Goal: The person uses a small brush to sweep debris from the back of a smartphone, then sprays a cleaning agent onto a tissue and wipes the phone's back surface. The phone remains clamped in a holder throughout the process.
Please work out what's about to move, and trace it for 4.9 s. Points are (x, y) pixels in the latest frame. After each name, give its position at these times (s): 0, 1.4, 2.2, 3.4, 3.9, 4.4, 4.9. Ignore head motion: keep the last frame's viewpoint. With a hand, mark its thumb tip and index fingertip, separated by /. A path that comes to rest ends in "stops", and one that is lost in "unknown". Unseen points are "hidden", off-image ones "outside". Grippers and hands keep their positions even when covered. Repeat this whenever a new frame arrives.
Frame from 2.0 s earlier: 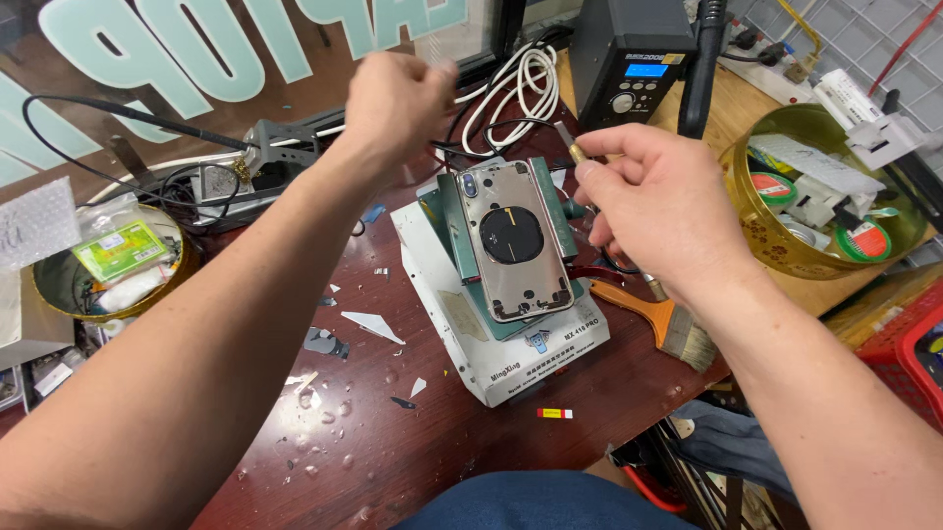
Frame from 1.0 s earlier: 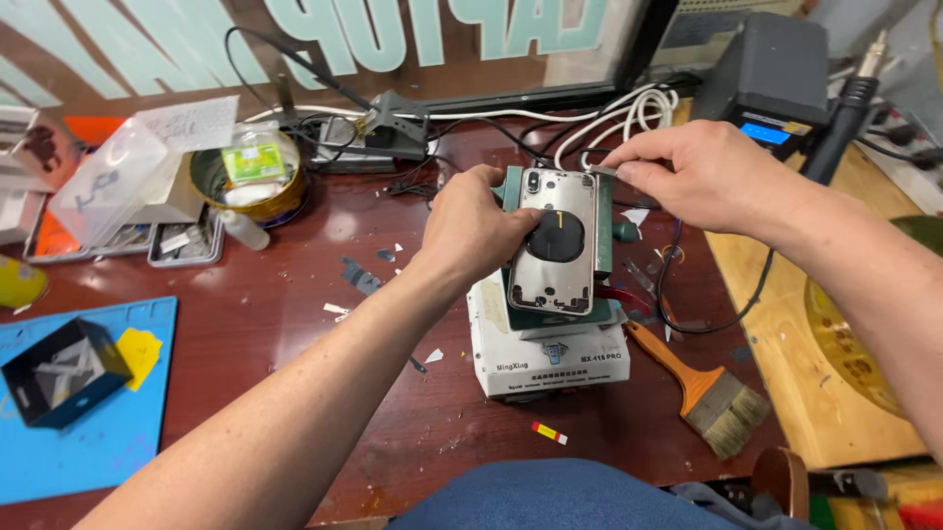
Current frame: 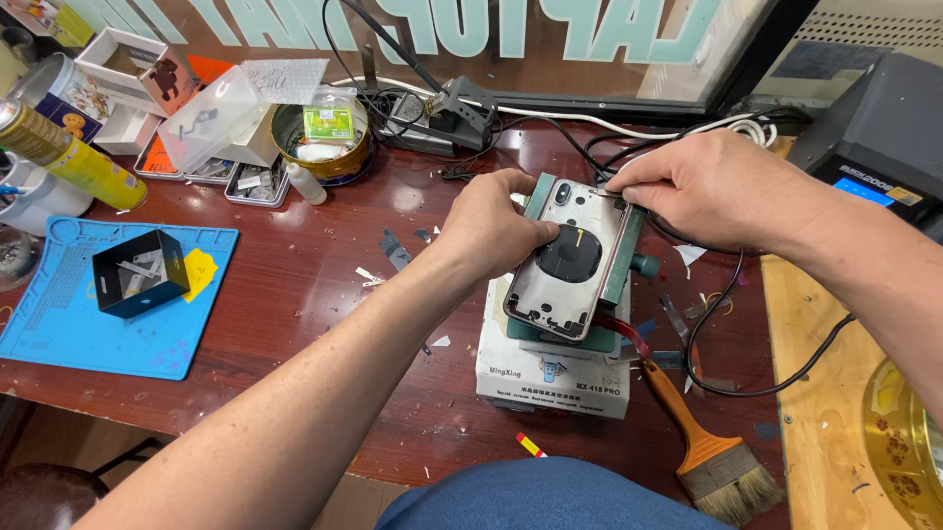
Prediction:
small thin metal-handled brush: (610, 193) (642, 255) (616, 325) (310, 321) (274, 318) (287, 293) (287, 293)
left hand: (553, 234)/(531, 189) (546, 260)/(502, 199) (541, 356)/(516, 345) (324, 309)/(339, 325) (286, 309)/(270, 312) (253, 270)/(265, 277) outside/(0, 228)
right hand: (633, 198)/(614, 186) (643, 270)/(639, 251) (627, 345)/(617, 317) (311, 244)/(307, 260) (303, 312)/(325, 298) (195, 280)/(217, 238) outside

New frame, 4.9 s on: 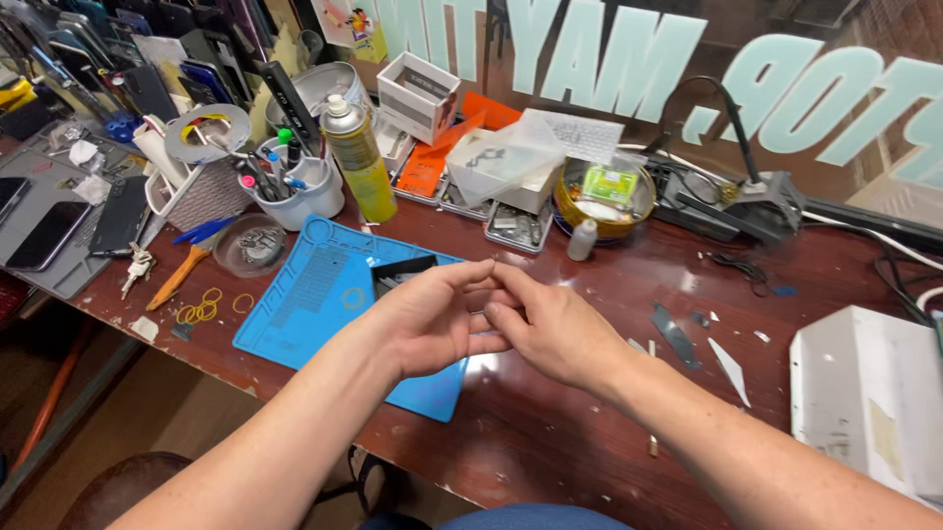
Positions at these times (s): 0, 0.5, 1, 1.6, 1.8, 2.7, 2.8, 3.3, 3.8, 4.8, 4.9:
yellow spray can: (359, 165) (359, 165) (359, 165) (359, 165) (359, 165) (389, 156) (398, 163) (420, 134) (500, 243) (684, 350) (666, 325)
crumpled white tissue: (84, 152) (84, 152) (84, 152) (136, 160) (147, 152) (275, 63) (309, 64) (366, 97) (423, 105) outside outside
left hand: (489, 260)/(513, 278) (324, 210)/(351, 220) (233, 164)/(241, 170) (138, 153)/(142, 151) (137, 160)/(130, 160) (344, 137)/(349, 95) (381, 150)/(375, 83) (401, 120)/(408, 71) (486, 223)/(526, 176) (713, 361)/(706, 288) (702, 333)/(683, 265)
right hand: (491, 308)/(488, 272) (311, 246)/(315, 212) (209, 173)/(217, 141) (169, 125)/(184, 107) (179, 126)/(197, 109) (345, 94)/(363, 76) (376, 94)/(392, 89) (431, 133)/(445, 128) (505, 156)/(510, 137) (868, 335)/(871, 315) outside/(938, 317)

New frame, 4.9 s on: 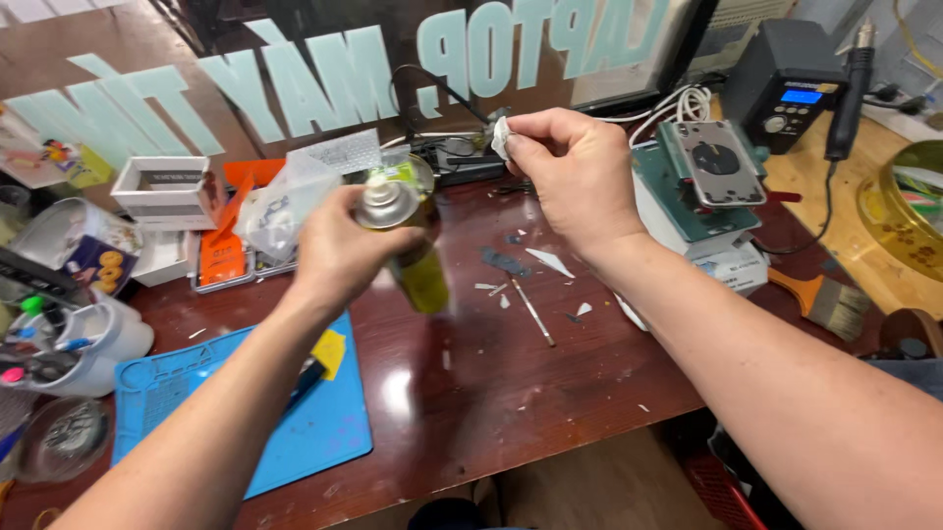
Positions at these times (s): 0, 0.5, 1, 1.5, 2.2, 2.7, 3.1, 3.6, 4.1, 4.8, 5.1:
yellow spray can: (408, 247) (342, 239) stops
crumpled white tissue: (501, 138) (706, 58) (721, 70) (760, 54) (737, 56) (734, 53) (773, 42) (789, 63) (791, 80) (796, 94) (811, 82)
left hand: (416, 235)/(377, 196) (347, 227)/(290, 200) (450, 187)/(434, 172) (715, 170)/(643, 108) (666, 138)/(637, 121) (648, 133)/(644, 115) (648, 140)/(641, 120) (654, 144)/(647, 112) (643, 147)/(641, 115) stops
right hand: (506, 136)/(499, 128) (713, 94)/(705, 90) (678, 107)/(673, 103) (667, 99)/(658, 95) (663, 101)/(656, 100) (675, 87)/(668, 86) (687, 100)/(681, 99) (698, 123)/(693, 122) (684, 152)/(679, 151) (700, 165)/(692, 161) (702, 169)/(696, 164)

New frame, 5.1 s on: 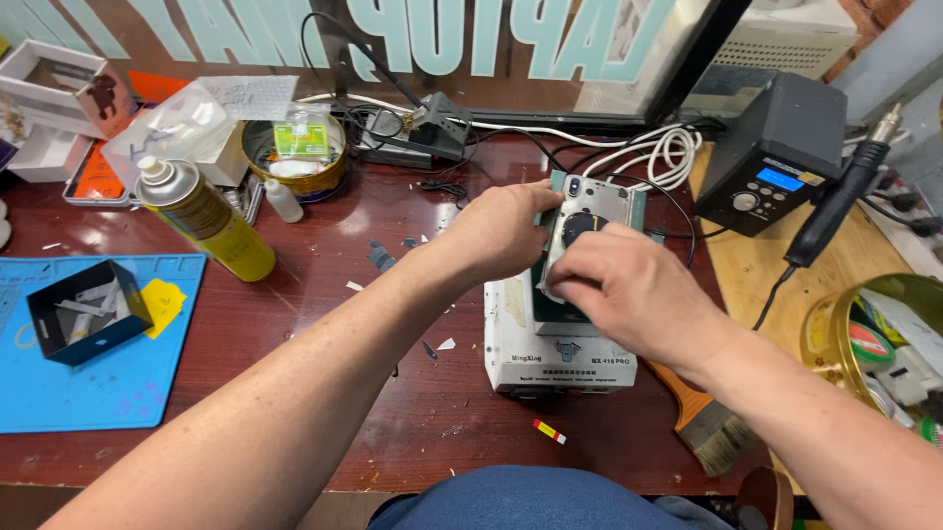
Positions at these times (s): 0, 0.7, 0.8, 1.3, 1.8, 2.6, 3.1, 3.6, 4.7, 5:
crumpled white tissue: (547, 283) (607, 275) (598, 293) (618, 295) (591, 285) (549, 269) (554, 233) (554, 251) (567, 174) (572, 176)
left hand: (545, 235)/(566, 196) (541, 236)/(562, 199) (549, 235)/(569, 195) (554, 238)/(569, 200) (522, 298)/(525, 283) (552, 292)/(543, 293) (557, 282)/(522, 216) (557, 279)/(523, 197) (552, 232)/(542, 189) (550, 232)/(540, 188)
right hand: (574, 295)/(572, 285) (611, 289)/(607, 282) (613, 293)/(610, 285) (637, 308)/(634, 302) (571, 279)/(574, 275) (560, 270)/(561, 262) (564, 235)/(563, 230) (568, 238)/(567, 234) (585, 166)/(583, 160) (581, 176)/(588, 172)

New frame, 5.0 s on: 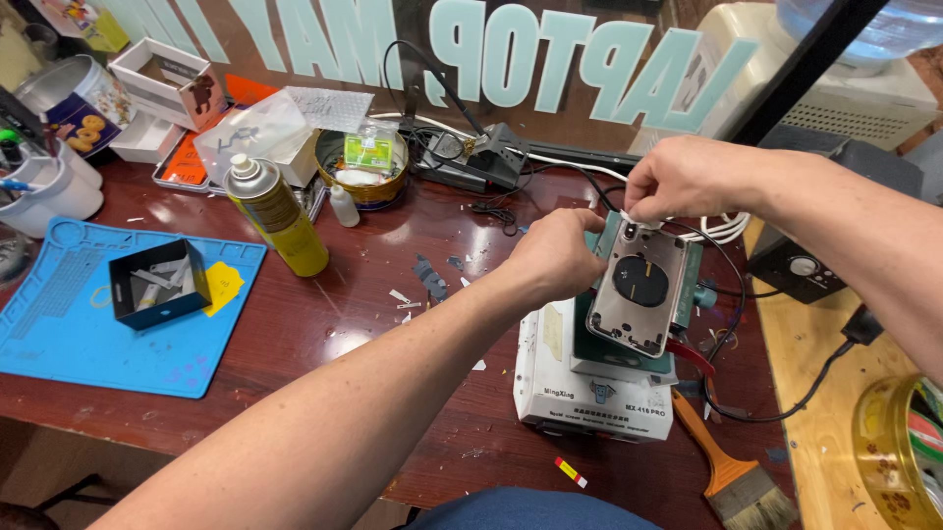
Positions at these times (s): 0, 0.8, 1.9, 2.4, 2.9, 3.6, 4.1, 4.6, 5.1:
crumpled white tissue: (631, 218) (632, 220) (664, 226) (633, 224) (634, 238) (619, 246) (647, 245) (675, 245) (707, 237)
right hand: (640, 218)/(646, 216) (638, 218)/(646, 221) (668, 223)/(672, 225) (648, 223)/(643, 216) (640, 249)/(638, 245) (631, 240)/(628, 229) (627, 229)/(629, 226) (674, 236)/(668, 231) (703, 245)/(704, 240)

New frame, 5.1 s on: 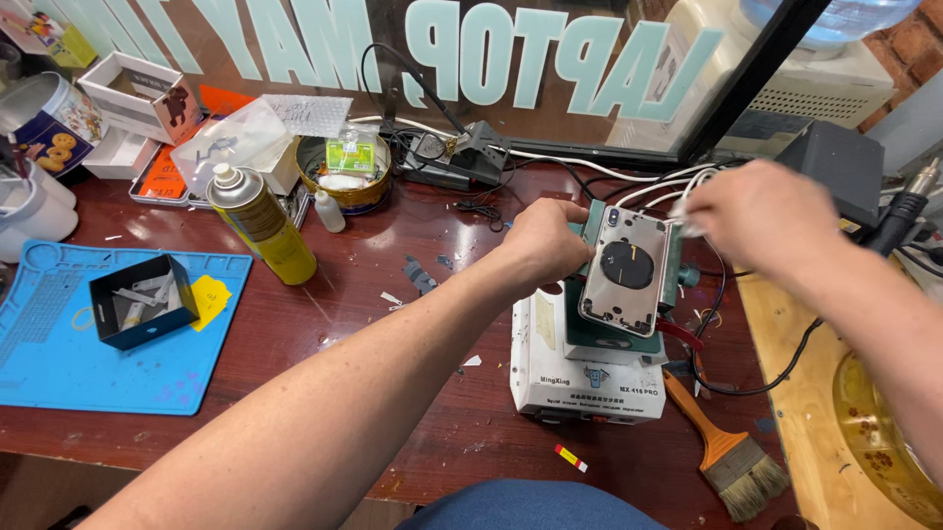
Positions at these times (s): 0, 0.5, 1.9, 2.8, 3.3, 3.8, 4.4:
crumpled white tissue: (684, 215) (626, 228) (586, 241) (239, 164) (231, 174) stops
left hand: (591, 258)/(588, 221) (591, 255)/(586, 217) (574, 239)/(571, 231) (257, 200)/(193, 144) (258, 193)/(227, 160) stops
right hand: (680, 222)/(681, 218) (647, 227)/(643, 220) (617, 230)/(593, 227) (232, 172)/(225, 153) stops

